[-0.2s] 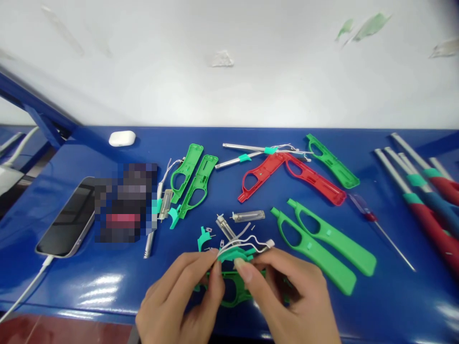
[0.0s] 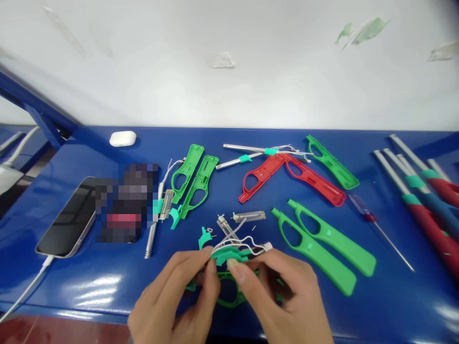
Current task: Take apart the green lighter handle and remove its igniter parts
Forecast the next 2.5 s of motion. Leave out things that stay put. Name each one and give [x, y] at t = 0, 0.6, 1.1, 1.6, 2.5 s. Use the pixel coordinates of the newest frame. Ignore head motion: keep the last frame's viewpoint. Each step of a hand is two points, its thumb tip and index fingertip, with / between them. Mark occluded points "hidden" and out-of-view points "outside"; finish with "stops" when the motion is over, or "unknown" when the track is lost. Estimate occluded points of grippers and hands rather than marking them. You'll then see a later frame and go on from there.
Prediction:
green lighter handle shell: [239, 290] [239, 290] [239, 290] [239, 290] [276, 330]
metal nozzle tube with white wires: [214, 251] [219, 268] [192, 260] [227, 210] [224, 184]
teal plastic trigger: [229, 256] [239, 282] [241, 253] stops
left hand: [206, 260]/[215, 255] [205, 268]/[219, 267] [192, 255]/[202, 253] [250, 211]/[258, 203] [233, 186]/[236, 181]
right hand: [231, 259]/[239, 290] [239, 290]/[248, 314] [266, 251]/[272, 261] [285, 291]/[279, 278] [320, 318]/[307, 324]

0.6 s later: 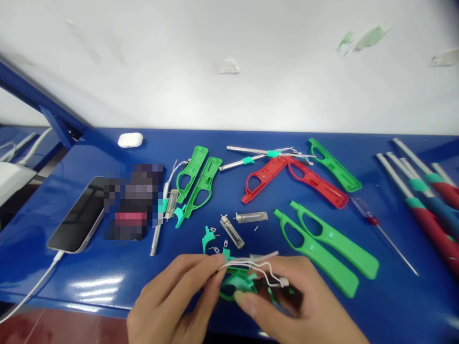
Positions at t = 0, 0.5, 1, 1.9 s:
green lighter handle shell: [237, 287] [237, 287] [237, 287] [279, 326]
metal nozzle tube with white wires: [223, 265] [197, 257] [231, 209] [229, 184]
teal plastic trigger: [242, 281] [244, 253] stops
left hand: [209, 264]/[223, 264] [197, 252]/[206, 251] [253, 211]/[261, 204] [238, 186]/[240, 181]
right hand: [242, 287]/[251, 312] [269, 250]/[274, 261] [287, 290]/[281, 277] [322, 317]/[309, 323]

